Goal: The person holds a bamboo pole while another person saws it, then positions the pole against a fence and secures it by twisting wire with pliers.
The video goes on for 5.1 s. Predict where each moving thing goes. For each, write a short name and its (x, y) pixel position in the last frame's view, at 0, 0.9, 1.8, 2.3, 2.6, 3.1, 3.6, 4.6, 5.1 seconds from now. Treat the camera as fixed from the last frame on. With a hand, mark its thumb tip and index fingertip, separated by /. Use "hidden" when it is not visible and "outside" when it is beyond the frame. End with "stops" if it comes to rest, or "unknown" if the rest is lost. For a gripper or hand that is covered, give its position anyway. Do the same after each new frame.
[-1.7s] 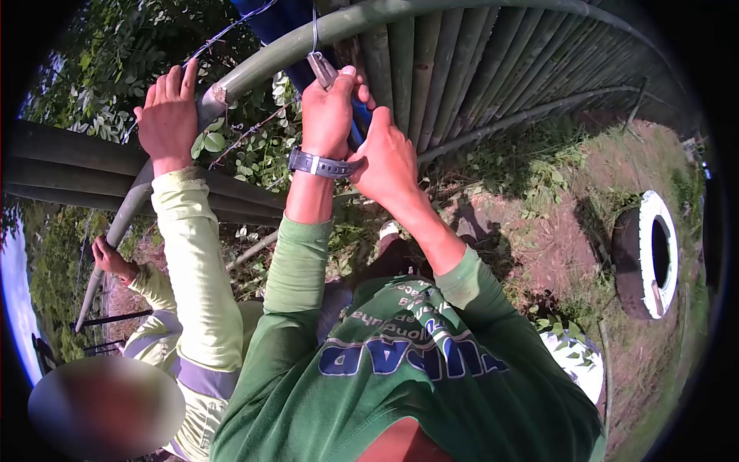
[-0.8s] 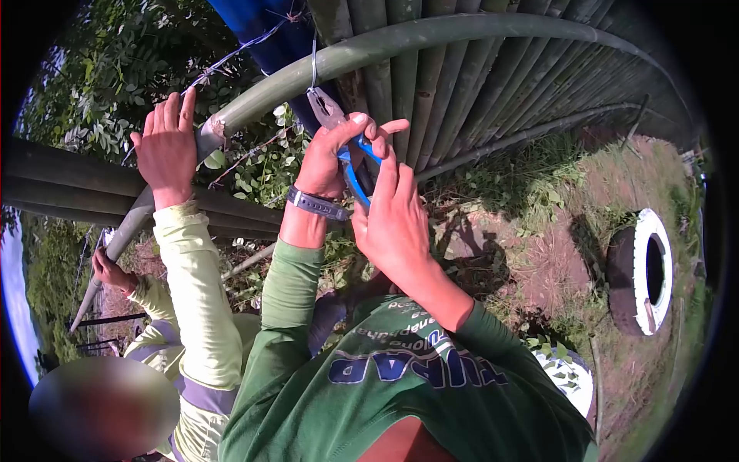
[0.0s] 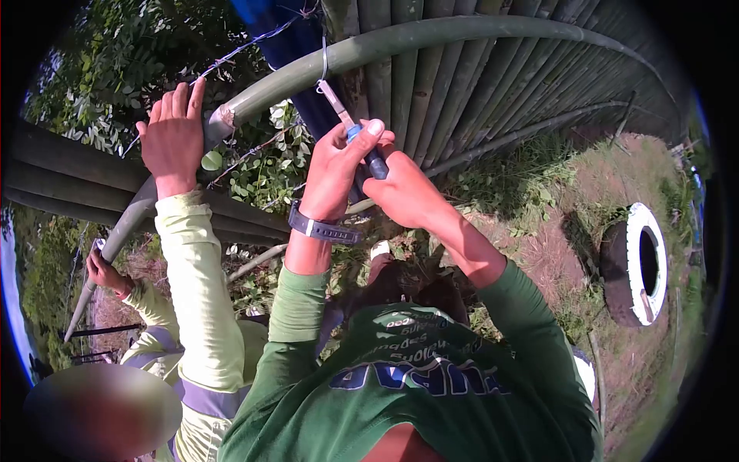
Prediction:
blue-handled pliers: (352, 129) (357, 127) (351, 130) (332, 156) (356, 155) (378, 109) (372, 118) hidden hidden
left hand: (378, 121)/(376, 125) (368, 112)/(378, 118) (370, 135)/(363, 125) (357, 146)/(324, 149) (341, 145)/(317, 130) (189, 106)/(195, 76) (190, 109)/(197, 79) (415, 195)/(404, 196) (423, 219)/(425, 223)
right hand: (369, 181)/(369, 154) (373, 170)/(397, 133) (367, 190)/(354, 165) (332, 207)/(316, 197) (373, 187)/(341, 179) (420, 100)/(397, 76) (416, 112)/(409, 95) (518, 288)/(517, 293) (524, 252)/(524, 256)

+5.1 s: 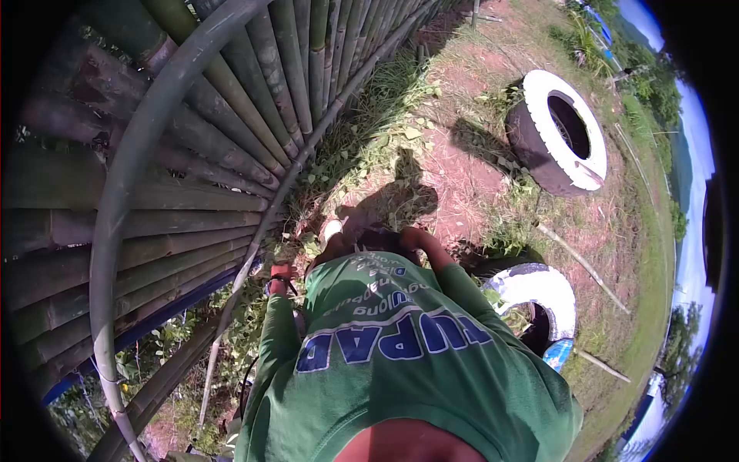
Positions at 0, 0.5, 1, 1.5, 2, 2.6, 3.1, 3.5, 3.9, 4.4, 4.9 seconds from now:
blue-handled pliers: hidden (464, 151) outside outside outside outside outside outside (442, 94) outside outside
left hand: (291, 263)/(295, 262) (343, 125)/(340, 114) outside outside (501, 140)/(494, 150) (536, 172)/(528, 180) (541, 142)/(535, 151) (553, 145)/(552, 152) (474, 193)/(462, 200) (327, 311)/(315, 310) (132, 357)/(109, 385)
right hand: (401, 240)/(405, 240) (452, 160)/(451, 161) outside outside outside outside outside outside (456, 88)/(442, 97) (180, 441)/(160, 423) outside/(96, 447)

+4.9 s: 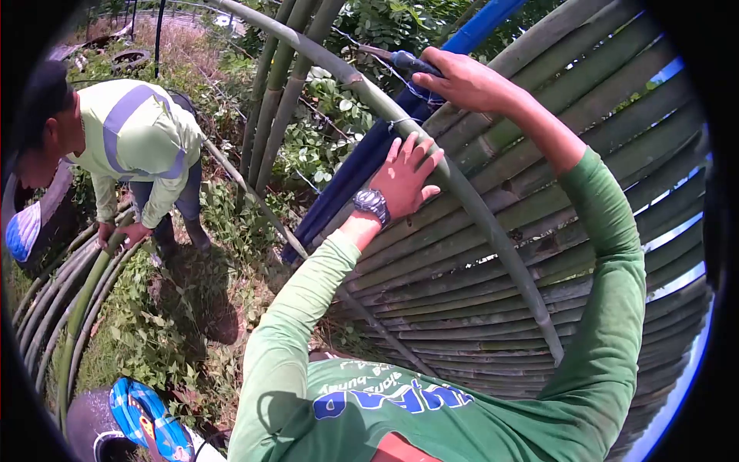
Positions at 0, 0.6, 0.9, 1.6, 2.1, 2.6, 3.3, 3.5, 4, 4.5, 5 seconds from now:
blue-handled pliers: (404, 61) (387, 61) (369, 52) (360, 41) (416, 90) (411, 52) (412, 59) (417, 60) (414, 59) (410, 68) (467, 58)
left hand: (437, 185)/(441, 149) (432, 173)/(439, 148) stops
right hand: (419, 81)/(437, 77) (392, 62)/(406, 53) (378, 58)/(394, 48) (360, 55)/(379, 44) (430, 88)/(439, 78) (439, 44)/(447, 42) (439, 53)/(448, 52) (448, 50)/(447, 45) (448, 61)/(456, 57) (424, 66)/(427, 62) (512, 56)/(504, 50)

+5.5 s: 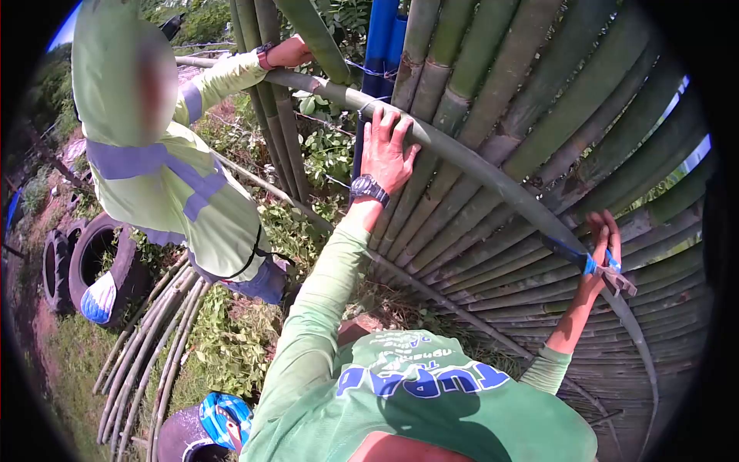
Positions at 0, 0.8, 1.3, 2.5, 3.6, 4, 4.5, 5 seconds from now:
blue-handled pliers: (593, 267) (582, 271) (594, 254) (573, 258) (573, 269) stops
left hand: (415, 146)/(410, 117) (351, 403)/(347, 402) (356, 354)/(357, 355) (344, 359)/(348, 358) (385, 391)/(382, 391) (397, 387)/(389, 389) stops
right hand: (606, 221)/(605, 207) (590, 232)/(587, 217) (592, 225)/(590, 211) (590, 225)/(586, 215) (595, 241)/(590, 236) stops

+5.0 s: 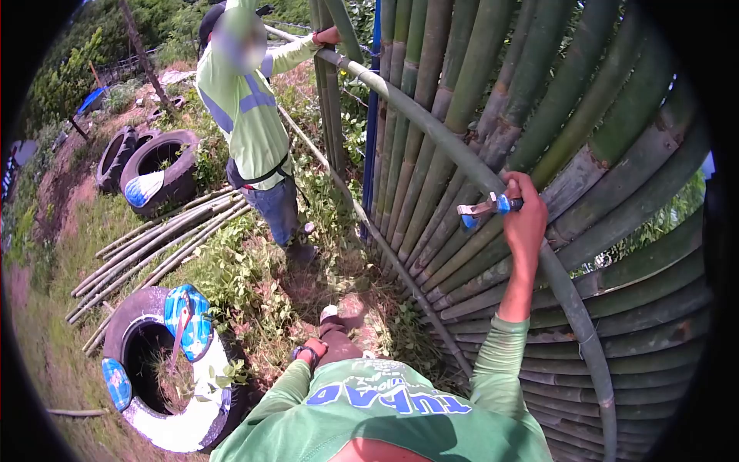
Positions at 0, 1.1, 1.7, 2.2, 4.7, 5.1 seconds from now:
blue-handled pliers: (490, 207) (489, 205) (490, 204) (494, 203) (497, 200) (505, 206)
left hand: (328, 341)/(325, 342) (325, 343)/(324, 343) (327, 343)/(325, 343) (323, 340)/(321, 341) (300, 290)/(296, 293) (296, 292)/(295, 295)

